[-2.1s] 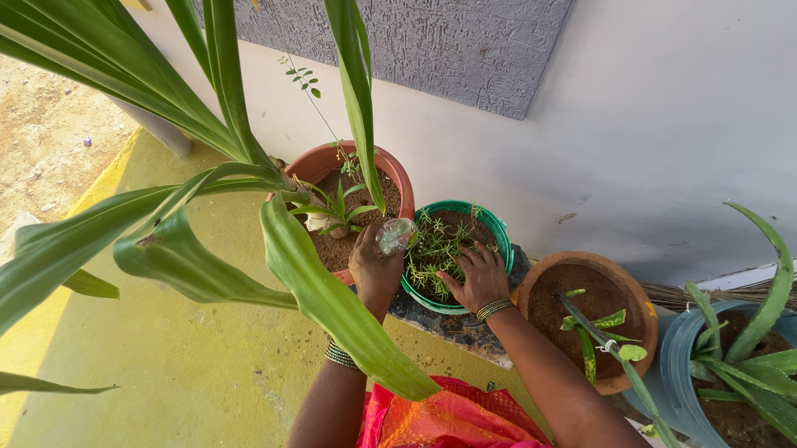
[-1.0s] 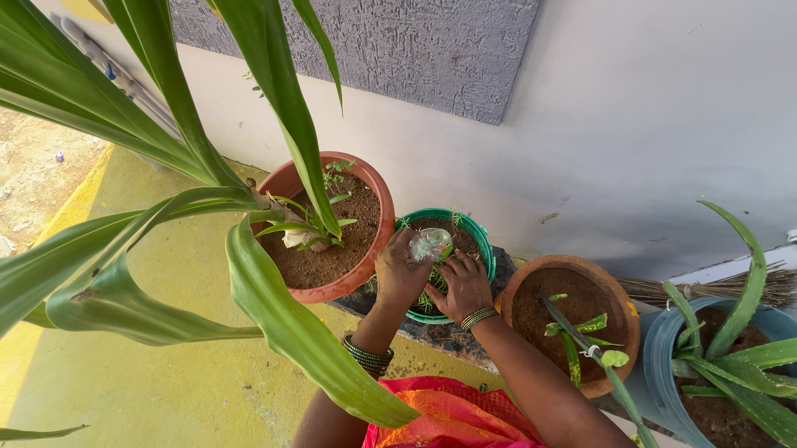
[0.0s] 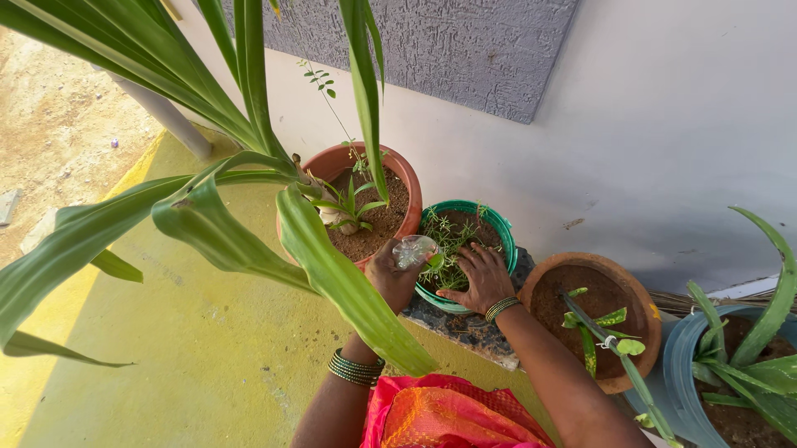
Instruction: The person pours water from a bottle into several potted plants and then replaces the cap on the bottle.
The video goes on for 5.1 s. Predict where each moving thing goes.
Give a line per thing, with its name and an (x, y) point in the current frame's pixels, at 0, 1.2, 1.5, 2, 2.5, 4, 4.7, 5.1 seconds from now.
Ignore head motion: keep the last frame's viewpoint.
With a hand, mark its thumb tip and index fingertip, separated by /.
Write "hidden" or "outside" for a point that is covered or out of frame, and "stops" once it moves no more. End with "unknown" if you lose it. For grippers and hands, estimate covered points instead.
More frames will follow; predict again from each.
clear plastic water bottle with green label: (415, 253) (469, 260) (513, 224) (507, 229) (509, 210) (518, 188) (517, 198) (513, 207)
left hand: (425, 258)/(414, 243) (475, 269)/(458, 237) (466, 273)/(452, 258) (474, 293)/(463, 266) (472, 292)/(446, 252) (471, 296)/(446, 252) (473, 296)/(450, 252) (476, 299)/(453, 253)
right hand: (439, 296)/(459, 257) (465, 284)/(460, 241) (488, 246)/(506, 215) (486, 241)/(497, 222) (483, 217)/(494, 197) (495, 192)/(517, 182) (493, 208)/(529, 188) (491, 218)/(522, 199)

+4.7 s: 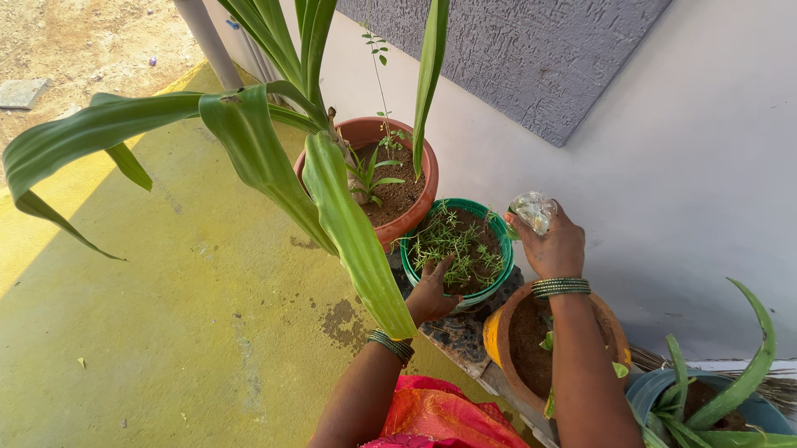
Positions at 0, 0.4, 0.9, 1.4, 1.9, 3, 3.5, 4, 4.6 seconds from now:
clear plastic water bottle with green label: (529, 214) (523, 222) (525, 204) (519, 195) (500, 199) (497, 216) (541, 200) (552, 203) (536, 216)
right hand: (505, 217)/(543, 208) (500, 227)/(533, 218) (500, 201)/(514, 196) (494, 188)/(513, 175) (477, 196)/(489, 188) (482, 210)/(493, 208) (529, 190)/(544, 195) (537, 191)/(553, 197) (519, 210)/(544, 222)

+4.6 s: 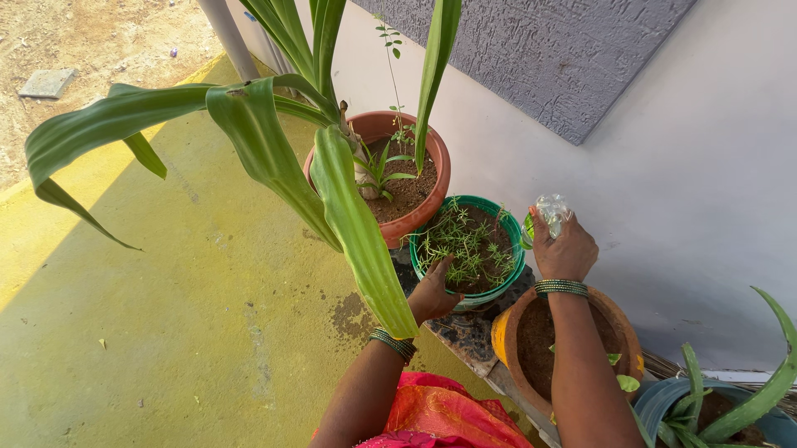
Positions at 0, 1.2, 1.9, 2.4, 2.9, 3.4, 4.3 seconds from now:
clear plastic water bottle with green label: (548, 217) (523, 217) (561, 203) (542, 217) (551, 220) (532, 220) (540, 207)
right hand: (530, 209)/(556, 222) (513, 209)/(522, 209) (550, 191)/(562, 197) (530, 208)/(550, 225) (538, 211)/(557, 221) (522, 210)/(533, 214) (532, 198)/(536, 198)

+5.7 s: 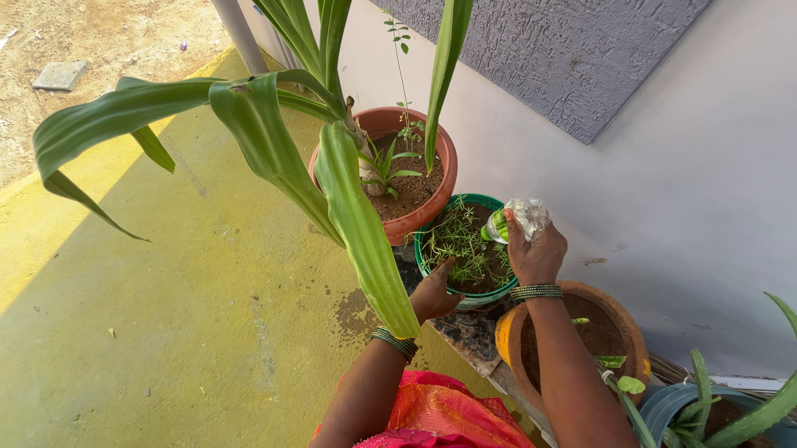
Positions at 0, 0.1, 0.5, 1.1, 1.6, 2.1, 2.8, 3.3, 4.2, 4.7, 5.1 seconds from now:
clear plastic water bottle with green label: (519, 220) (519, 220) (544, 218) (536, 225) (540, 220) (565, 205) (555, 227) (545, 223) (532, 200) (565, 201) (571, 231)
left hand: (463, 297)/(450, 256) (463, 297)/(450, 256) (464, 298)/(450, 257) (464, 298)/(452, 258) (464, 300)/(453, 259) (464, 300)/(452, 260) (463, 302)/(454, 261) (449, 283)/(455, 248) (439, 291)/(449, 252) (437, 293)/(451, 255) (452, 296)/(463, 261)
right hand: (508, 214)/(517, 211) (505, 214)/(516, 213) (530, 211)/(542, 213) (523, 218)/(533, 219) (529, 212)/(534, 212) (557, 195)/(564, 204) (544, 217)/(557, 223) (534, 212)/(544, 217) (519, 188)/(529, 191) (549, 186)/(573, 197) (555, 218)/(579, 226)

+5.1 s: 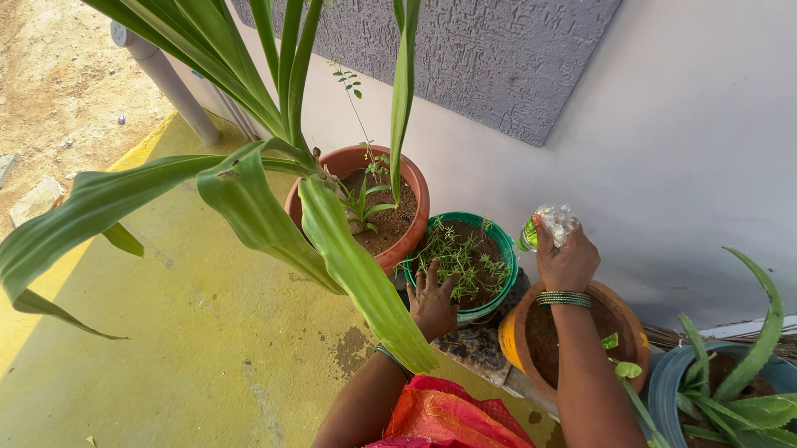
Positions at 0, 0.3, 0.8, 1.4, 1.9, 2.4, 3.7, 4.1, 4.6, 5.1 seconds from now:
clear plastic water bottle with green label: (550, 227) (540, 233) (519, 233) (538, 229) (493, 245) (436, 231) (444, 223) (474, 221) (448, 235) (437, 245)
left hand: (455, 310)/(458, 274) (472, 311)/(466, 279) (471, 318)/(463, 286) (476, 312)/(465, 283) (491, 265)/(483, 220) (446, 237)/(427, 227) (451, 229)/(437, 220) (483, 226)/(471, 215) (459, 240)/(446, 227) (449, 250)/(432, 241)
right hand: (534, 218)/(556, 220) (527, 226)/(541, 226) (509, 229)/(518, 223) (527, 223)/(536, 217) (484, 260)/(491, 229) (478, 263)/(486, 250) (471, 273)/(480, 278) stops

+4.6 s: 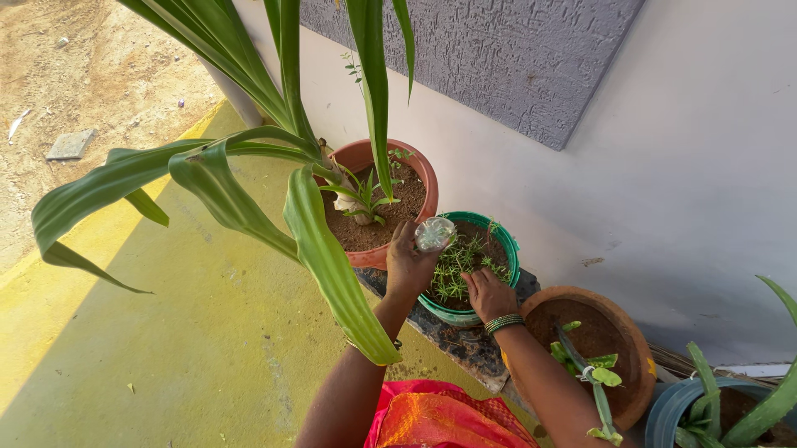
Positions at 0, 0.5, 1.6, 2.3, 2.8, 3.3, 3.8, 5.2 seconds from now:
clear plastic water bottle with green label: (433, 236) (422, 246) (466, 232) (412, 256) (451, 265) (490, 242) (509, 224) (480, 254)
left hand: (444, 242)/(432, 228) (432, 251)/(416, 241) (470, 240)/(462, 226) (417, 265)/(404, 251) (441, 275)/(438, 219) (452, 277)/(449, 229) (431, 324)/(439, 287) (431, 332)/(442, 290)
right hand: (464, 278)/(476, 284) (463, 279)/(476, 285) (464, 280)/(474, 284) (466, 272)/(474, 267) (428, 281)/(458, 227) (462, 245)/(502, 239) (491, 221)/(521, 224) (464, 246)/(488, 258)

